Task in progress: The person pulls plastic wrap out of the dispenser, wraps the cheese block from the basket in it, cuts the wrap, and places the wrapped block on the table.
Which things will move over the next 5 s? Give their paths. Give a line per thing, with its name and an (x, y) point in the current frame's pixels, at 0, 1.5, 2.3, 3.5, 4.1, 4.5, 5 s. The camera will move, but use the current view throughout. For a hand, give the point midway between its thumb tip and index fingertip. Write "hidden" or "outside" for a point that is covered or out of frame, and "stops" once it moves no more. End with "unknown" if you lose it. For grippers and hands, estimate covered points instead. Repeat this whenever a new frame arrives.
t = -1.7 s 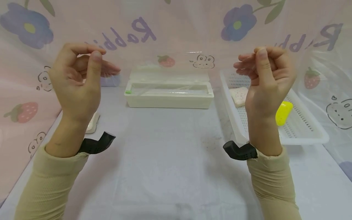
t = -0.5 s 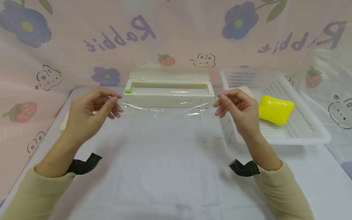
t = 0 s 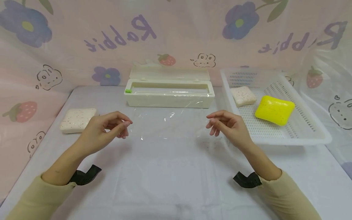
clear plastic wrap sheet: (169, 119) (170, 135) stops
left hand: (130, 127) (133, 166) (129, 149) (130, 151) (134, 158) stops
right hand: (212, 121) (210, 160) (210, 156) (239, 116) (255, 84) (257, 74) (247, 84)

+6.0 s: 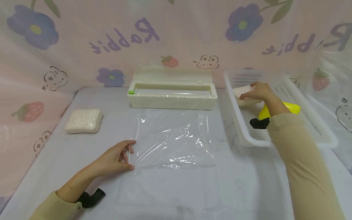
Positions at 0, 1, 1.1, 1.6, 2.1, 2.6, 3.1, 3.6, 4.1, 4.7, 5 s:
white speckled cheese block: (247, 95) (233, 77) (225, 80) (198, 96) (182, 112) (172, 126) (171, 131) stops
left hand: (135, 156) (136, 155) (135, 155) (135, 155) (136, 155) (136, 155) (136, 155) (136, 155) (134, 167) (128, 166) (128, 157)
right hand: (249, 91) (239, 72) (232, 75) (204, 95) (188, 111) (177, 122) (174, 128) (178, 132) (191, 149) (209, 165) (214, 154)

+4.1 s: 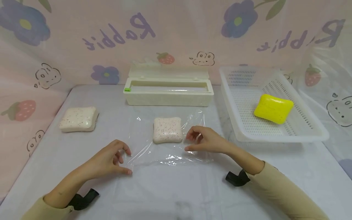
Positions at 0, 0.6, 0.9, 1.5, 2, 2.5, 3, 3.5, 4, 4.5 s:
clear plastic wrap sheet: (168, 134) (167, 133) (168, 129) stops
left hand: (132, 165) (125, 164) (125, 154) (126, 138) (129, 126) (129, 129) (131, 136) (131, 136) (136, 130) (154, 138)
right hand: (188, 145) (206, 161) (211, 150) (209, 133) (204, 126) (203, 133) (203, 137) (205, 135) (201, 127) (183, 139)

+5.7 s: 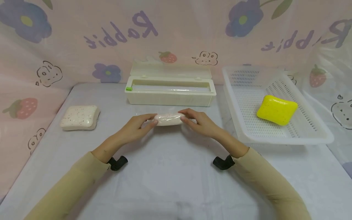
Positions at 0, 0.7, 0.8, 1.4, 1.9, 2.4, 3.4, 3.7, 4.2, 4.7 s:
white speckled cheese block: (169, 119) (169, 110) (169, 109) (170, 106) (170, 106) (169, 105) stops
clear plastic wrap sheet: (169, 118) (169, 110) (169, 110) (170, 107) (170, 106) (169, 106) stops
left hand: (158, 119) (157, 107) (157, 105) (158, 100) (154, 105) (142, 103) (129, 97) (130, 89) stops
right hand: (181, 117) (183, 104) (183, 103) (186, 102) (195, 106) (198, 101) (206, 97) (196, 89) (174, 82) (148, 79)

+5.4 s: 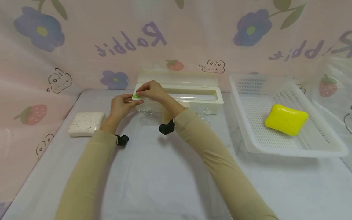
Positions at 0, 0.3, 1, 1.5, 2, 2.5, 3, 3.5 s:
green slide cutter: (136, 96) (135, 96) (139, 97) (139, 96) (150, 96) (171, 97) (195, 98) hidden
right hand: (137, 93) (137, 95) (141, 96) (142, 96) (153, 97) (174, 97) (198, 98) unknown

